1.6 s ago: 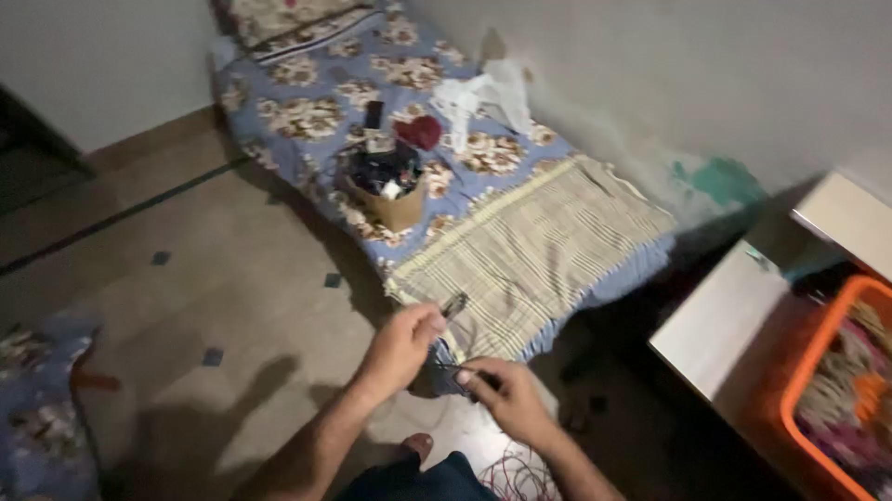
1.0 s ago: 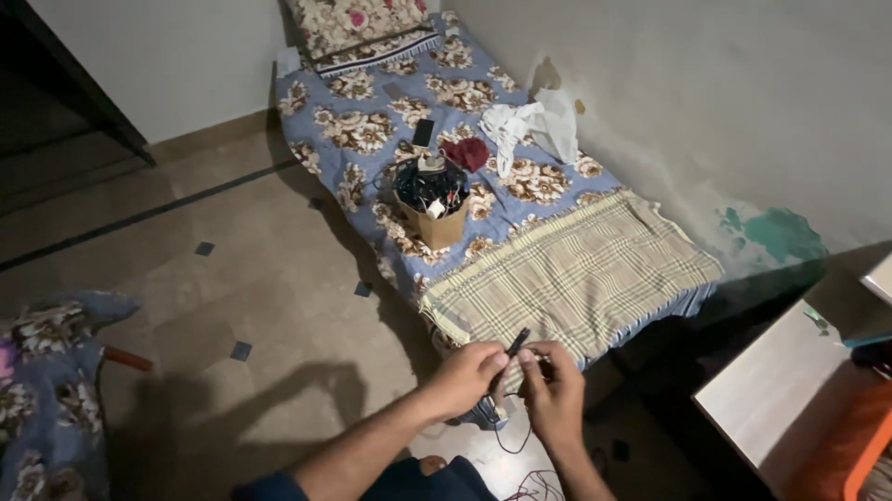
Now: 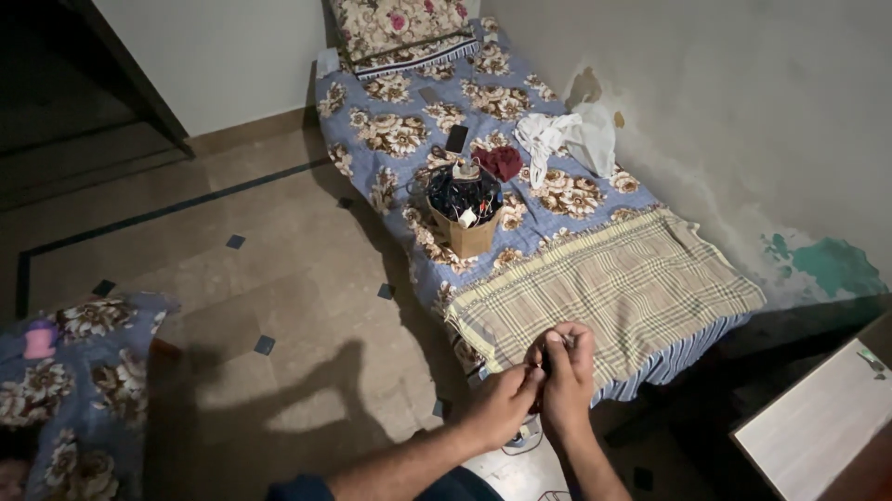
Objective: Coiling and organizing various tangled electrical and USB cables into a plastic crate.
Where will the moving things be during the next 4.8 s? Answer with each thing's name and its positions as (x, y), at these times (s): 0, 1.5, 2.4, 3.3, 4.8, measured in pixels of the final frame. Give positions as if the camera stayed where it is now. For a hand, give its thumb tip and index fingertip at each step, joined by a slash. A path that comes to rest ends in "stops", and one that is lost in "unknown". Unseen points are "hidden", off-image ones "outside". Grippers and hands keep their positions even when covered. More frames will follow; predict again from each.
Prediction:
black cable: (538, 379) (542, 383) (550, 414) (535, 316) (613, 486)
left hand: (539, 373)/(536, 388) (548, 372)/(526, 398) (559, 399)/(567, 439) (535, 311)/(538, 334) (608, 478)/(584, 479)
right hand: (551, 336)/(555, 333) (581, 314)/(586, 357) (665, 342)/(616, 398) (536, 383)/(524, 368) (674, 445)/(686, 438)

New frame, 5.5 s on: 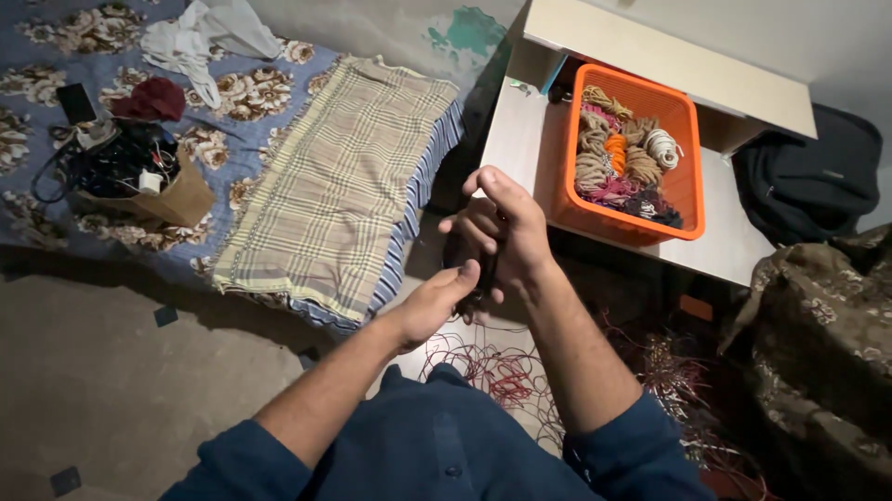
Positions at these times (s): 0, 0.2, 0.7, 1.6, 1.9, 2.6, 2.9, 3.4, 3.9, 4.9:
black cable: (481, 271) (477, 265) (375, 149) (480, 237) (495, 237) (484, 250) (487, 264) (494, 212) (447, 202) (485, 259)
left hand: (470, 259)/(498, 290) (476, 265)/(478, 301) (374, 164)/(396, 198) (476, 266)/(458, 283) (485, 262)/(466, 271) (475, 235)/(469, 218) (485, 274)/(478, 278) (482, 228)/(484, 262) (434, 222)/(429, 238) (472, 281)/(467, 262)
right hand: (489, 173)/(471, 192) (493, 175)/(472, 192) (443, 294)/(435, 303) (516, 193)/(496, 202) (518, 205)/(483, 196) (549, 184)/(529, 233) (551, 191)/(527, 246) (537, 225)/(481, 241) (487, 270)/(489, 264) (521, 210)/(499, 217)

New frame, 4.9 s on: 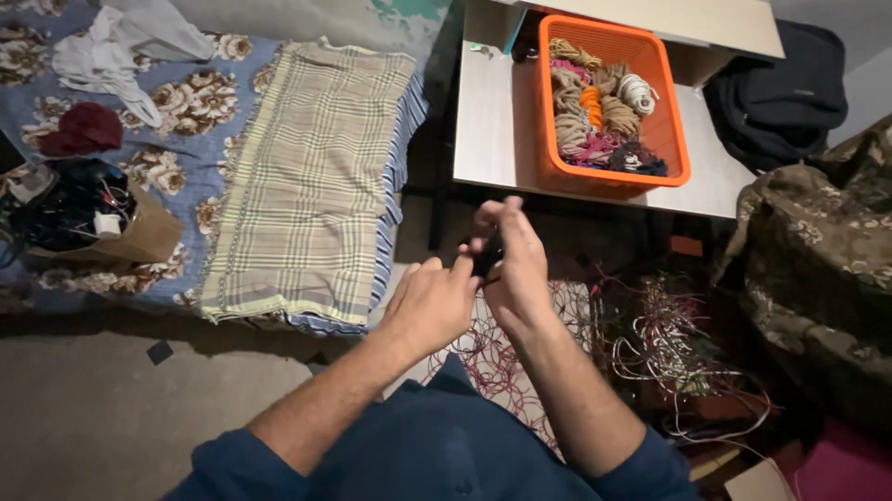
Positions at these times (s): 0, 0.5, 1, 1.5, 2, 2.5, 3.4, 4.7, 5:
black cable: (485, 260) (509, 294) (522, 305) (539, 376) (526, 334) (576, 300) (605, 173) hidden hidden
left hand: (476, 285)/(466, 265) (510, 314)/(490, 267) (517, 306)/(512, 314) (569, 348)/(568, 374) (529, 341)/(509, 337) (567, 307)/(554, 295) (612, 155)/(615, 151) (521, 265)/(532, 256) (489, 343)/(491, 331)
right hand: (514, 206)/(491, 214) (575, 219)/(539, 268) (589, 237)/(556, 284) (561, 324)/(566, 314) (528, 327)/(528, 315) (606, 306)/(607, 281) (586, 183)/(583, 178) (594, 360)/(590, 356) (553, 389)/(550, 388)

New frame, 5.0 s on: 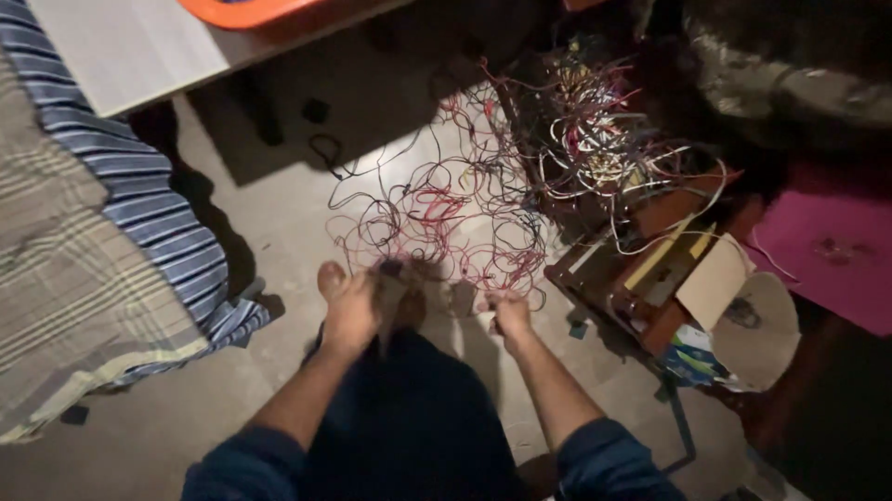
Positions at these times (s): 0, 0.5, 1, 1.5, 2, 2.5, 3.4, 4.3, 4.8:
pink cable: (436, 213) (436, 213) (436, 213) (432, 229) (461, 189) (385, 128) (226, 186) (181, 183) (331, 232)
left hand: (379, 303)/(376, 285) (390, 289)/(380, 292) (382, 305)/(383, 300) (395, 306)/(399, 288) (339, 304)/(339, 275) outside/(198, 463) outside (1, 362)/(50, 316) (216, 471)/(255, 429)
right hand: (490, 295)/(486, 295) (443, 280)/(441, 275) (410, 283)/(411, 281) (404, 324)/(404, 318) (515, 234)/(518, 204) (471, 336)/(469, 302) (807, 220)/(816, 228) (480, 263)/(493, 250) (263, 413)/(249, 354)

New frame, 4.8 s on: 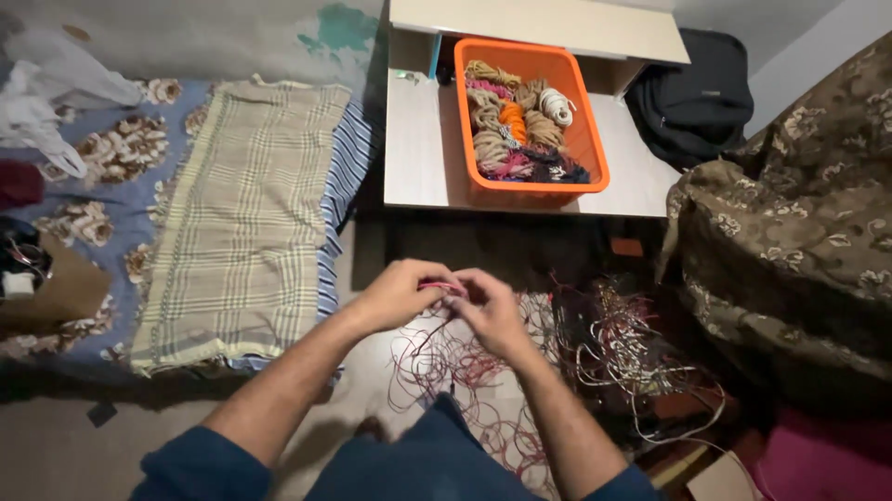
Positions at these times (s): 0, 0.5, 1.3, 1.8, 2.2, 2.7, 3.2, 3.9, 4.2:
pink cable: (440, 289) (486, 242) (444, 234) (412, 232) (415, 236) (387, 248) (403, 238) (436, 281) (441, 269)
left hand: (445, 293)/(458, 289) (324, 249)/(323, 255) (427, 241)/(450, 234) (416, 236)/(415, 226) (398, 240)/(399, 227) (378, 232)/(374, 227) (414, 258)/(428, 266) (421, 302)/(427, 312) (436, 296)/(446, 311)
right hand: (448, 298)/(450, 277) (675, 244)/(678, 243) (462, 247)/(452, 241) (429, 278)/(422, 255) (424, 277)/(424, 247) (420, 290)/(403, 295) (437, 280)/(417, 291) (453, 287)/(456, 283) (460, 262)/(456, 263)

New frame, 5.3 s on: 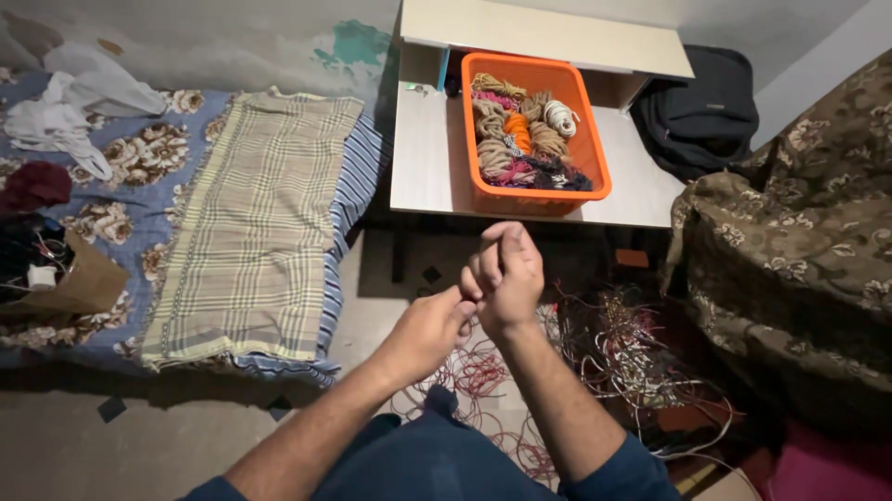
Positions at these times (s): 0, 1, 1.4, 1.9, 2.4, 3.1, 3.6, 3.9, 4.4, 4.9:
pink cable: (471, 299) (452, 298) (445, 293) (337, 216) (433, 292) (458, 282) (472, 304) (405, 233) (433, 286) (440, 290)
left hand: (471, 304)/(473, 313) (457, 309)/(456, 303) (434, 304)/(435, 303) (337, 224)/(345, 233) (424, 313)/(425, 326) (443, 304)/(443, 294) (468, 301)/(462, 312) (415, 264)/(422, 278) (414, 305)/(408, 306) (427, 313)/(428, 339)
right hand: (521, 224)/(491, 236) (466, 219)/(438, 210) (474, 213)/(458, 206) (397, 341)/(392, 342) (456, 247)/(447, 260) (486, 225)/(469, 245) (493, 214)/(498, 265) (448, 251)/(394, 269) (457, 290)/(459, 290) (478, 247)/(470, 263)

